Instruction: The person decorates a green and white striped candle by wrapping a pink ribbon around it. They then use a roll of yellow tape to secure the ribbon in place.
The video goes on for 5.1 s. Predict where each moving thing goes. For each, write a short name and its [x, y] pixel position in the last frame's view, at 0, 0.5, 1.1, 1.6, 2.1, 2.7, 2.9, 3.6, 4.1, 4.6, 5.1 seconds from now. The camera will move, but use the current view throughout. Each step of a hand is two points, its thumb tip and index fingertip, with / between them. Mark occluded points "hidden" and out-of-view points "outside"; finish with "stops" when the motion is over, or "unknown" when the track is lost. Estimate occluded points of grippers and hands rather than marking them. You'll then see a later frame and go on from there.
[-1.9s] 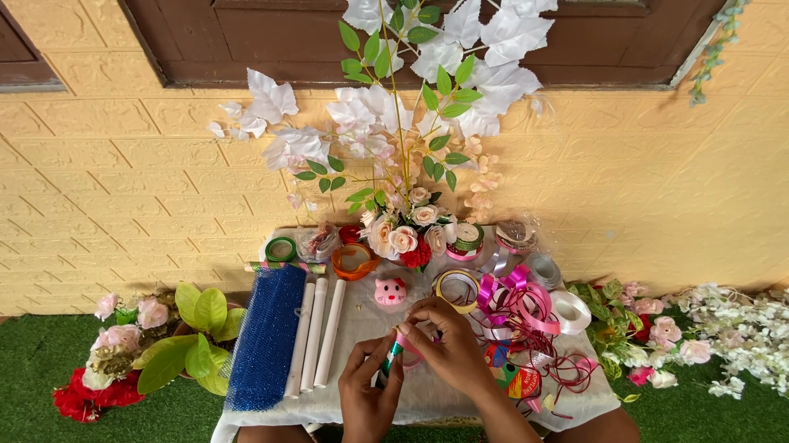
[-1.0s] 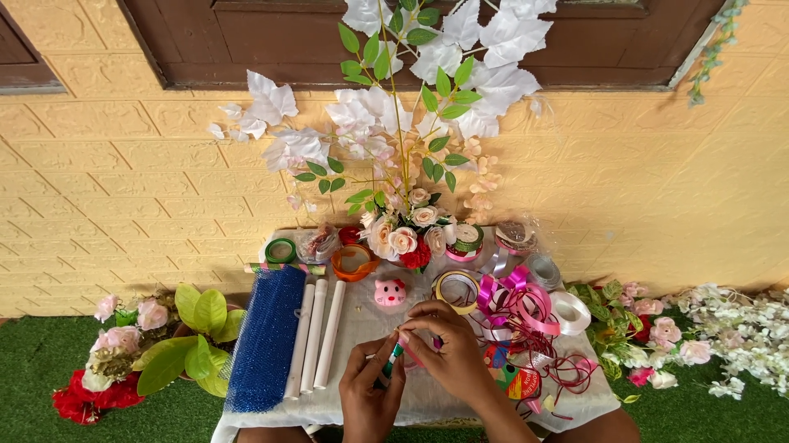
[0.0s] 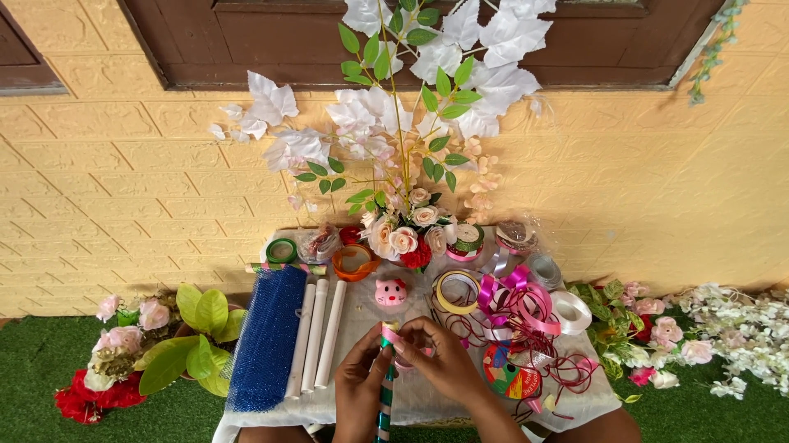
green and white striped candle: [387, 381] [389, 384] [390, 384] [387, 383] [388, 351] [391, 356] [392, 357] [390, 358] [396, 360] stops
light pink ribbon: [392, 336] [394, 336] [392, 336] [396, 339] [394, 341] [399, 344] [401, 345] [399, 347] [405, 351] stops
left hand: [390, 351]/[383, 323] [388, 350]/[388, 325] [389, 351]/[387, 325] [395, 351]/[394, 324] [397, 349]/[394, 327] [405, 353]/[397, 328] [406, 355]/[402, 331] [405, 355]/[397, 330] [410, 359]/[403, 335] [406, 357]/[399, 331] [410, 358]/[404, 335]
right hand: [397, 344]/[396, 339] [400, 342]/[398, 343] [399, 342]/[398, 347] [401, 345]/[399, 343] [407, 351]/[405, 345] [404, 342]/[407, 332] [403, 343]/[410, 332] [407, 343]/[400, 330] [411, 346]/[409, 348] [409, 342]/[405, 339] [407, 343]/[408, 346]

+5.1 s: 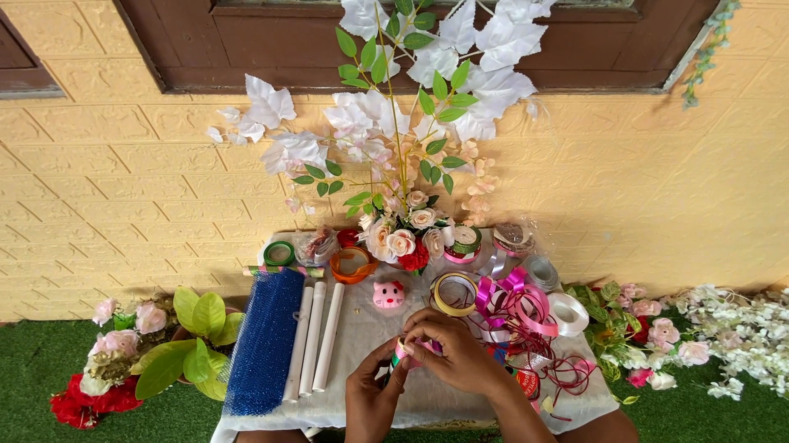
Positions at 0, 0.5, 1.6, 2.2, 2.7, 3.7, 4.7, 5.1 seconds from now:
green and white striped candle: [396, 361] [393, 392] [393, 386] [392, 387] [390, 388] [394, 382] stops
light pink ribbon: [404, 352] [404, 351] [399, 342] [394, 343] [392, 342] [397, 336] stops
left hand: [408, 361]/[402, 338] [403, 358]/[402, 337] [387, 340]/[395, 330] [391, 350]/[393, 329] [396, 358]/[392, 328] [396, 349]/[394, 334] [389, 344]/[395, 335] [400, 353]/[396, 336]

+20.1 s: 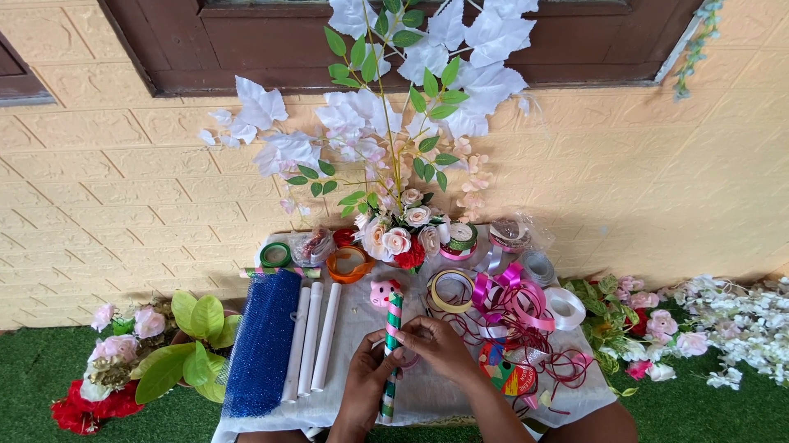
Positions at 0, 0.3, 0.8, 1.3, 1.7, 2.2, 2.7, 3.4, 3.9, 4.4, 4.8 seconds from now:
left hand: [401, 350]/[396, 333] [398, 338]/[398, 321] [405, 340]/[401, 323] [400, 343]/[402, 323] [400, 343]/[402, 326] [398, 343]/[380, 308] [400, 343]/[390, 311] [393, 339]/[392, 320] [390, 337]/[391, 322] [397, 344]/[389, 322] [396, 342]/[395, 325]

